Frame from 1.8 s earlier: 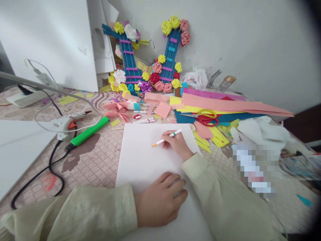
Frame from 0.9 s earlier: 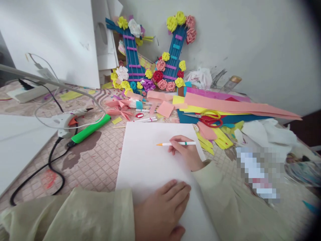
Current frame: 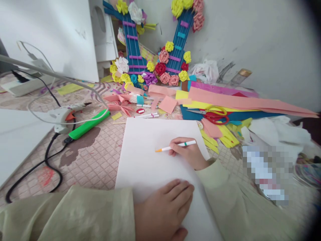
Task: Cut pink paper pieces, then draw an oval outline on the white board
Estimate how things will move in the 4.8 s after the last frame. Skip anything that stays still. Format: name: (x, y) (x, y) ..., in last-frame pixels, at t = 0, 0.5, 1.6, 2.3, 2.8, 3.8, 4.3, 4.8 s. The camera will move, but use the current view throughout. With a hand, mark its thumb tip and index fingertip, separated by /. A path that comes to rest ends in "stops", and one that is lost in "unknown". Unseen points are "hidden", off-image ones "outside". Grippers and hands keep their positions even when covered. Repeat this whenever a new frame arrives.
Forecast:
white pen with orange tip: (176, 147) (176, 137) (174, 136) (174, 142) (177, 144) (191, 132) (219, 124) (192, 132)
right hand: (170, 144)/(169, 147) (173, 135)/(170, 137) (171, 134)/(168, 135) (171, 140)/(170, 143) (174, 140)/(174, 144) (189, 129)/(190, 131) (212, 120)/(211, 123) (191, 129)/(191, 132)

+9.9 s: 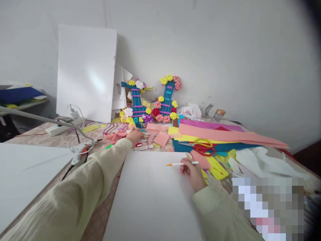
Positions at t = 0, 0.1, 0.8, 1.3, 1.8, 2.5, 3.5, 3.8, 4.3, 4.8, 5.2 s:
white pen with orange tip: (182, 163) (182, 163) (182, 163) (182, 163) (182, 163) (192, 162) stops
thin wooden stick: hidden hidden hidden hidden hidden (147, 155) (160, 179) (164, 181) (157, 181) (160, 184) (160, 184)
left hand: (143, 139)/(144, 135) (143, 138)/(144, 135) (145, 138)/(145, 134) (146, 135)/(146, 132) (144, 132)/(144, 128) (153, 154)/(149, 154) (156, 183)/(158, 170) (166, 185)/(166, 163) (159, 183)/(159, 159) (161, 191)/(162, 163) (163, 192)/(162, 164)
right hand: (182, 160)/(183, 163) (182, 160)/(183, 163) (182, 160)/(183, 164) (182, 159)/(183, 163) (182, 160)/(183, 164) (191, 157)/(191, 160) (189, 158)/(188, 162) (191, 160)/(191, 162) stops

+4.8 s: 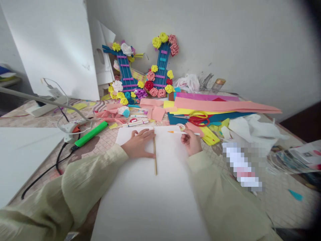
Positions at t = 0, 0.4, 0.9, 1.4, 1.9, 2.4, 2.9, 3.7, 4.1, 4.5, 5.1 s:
white pen with orange tip: (184, 133) (184, 132) (184, 133) (184, 133) (184, 133) (171, 133) (170, 134) (170, 135) (170, 137) (170, 138) (170, 140)
right hand: (185, 130)/(184, 132) (185, 130)/(185, 132) (184, 130)/(185, 132) (185, 130)/(185, 132) (185, 130)/(185, 132) (170, 131)/(170, 134) (170, 132)/(168, 135) (169, 133)/(169, 135) (170, 135)/(169, 137) (170, 136)/(169, 139) (169, 137)/(168, 140)

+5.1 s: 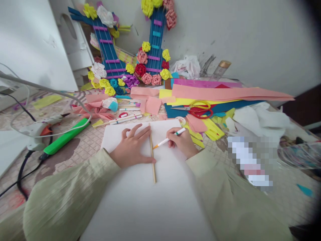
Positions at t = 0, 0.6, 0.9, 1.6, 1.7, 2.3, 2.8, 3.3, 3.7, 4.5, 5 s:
white pen with orange tip: (169, 139) (169, 138) (169, 134) (170, 135) (170, 136) (175, 133) (177, 131) stops
thin wooden stick: (152, 156) (153, 155) (153, 155) (154, 155) (154, 155) (153, 155) (149, 158) (143, 160) (139, 161) (136, 161) (136, 158)
right hand: (168, 135)/(167, 139) (168, 134)/(168, 138) (168, 130)/(168, 134) (168, 132)/(168, 136) (168, 134)/(168, 137) (174, 128)/(175, 133) (177, 127)/(178, 131) stops

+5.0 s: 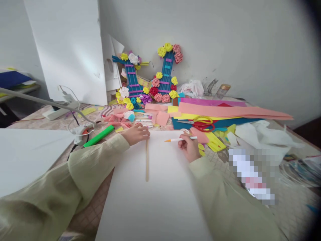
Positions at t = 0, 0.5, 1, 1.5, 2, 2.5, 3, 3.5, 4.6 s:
white pen with orange tip: (181, 139) (185, 137) (193, 135) (183, 143) (178, 148) (177, 148) (177, 150) stops
thin wooden stick: (147, 157) (157, 138) (149, 128) (142, 118) stops
left hand: (146, 137)/(150, 141) (141, 135)/(142, 137) (134, 117)/(132, 114) (139, 137)/(143, 134) (133, 144)/(139, 138) stops
right hand: (181, 136)/(182, 138) (187, 133)/(188, 134) (195, 132)/(195, 133) (183, 139)/(183, 141) (176, 144)/(177, 147) (175, 146)/(175, 149) (176, 147)/(176, 151) stops

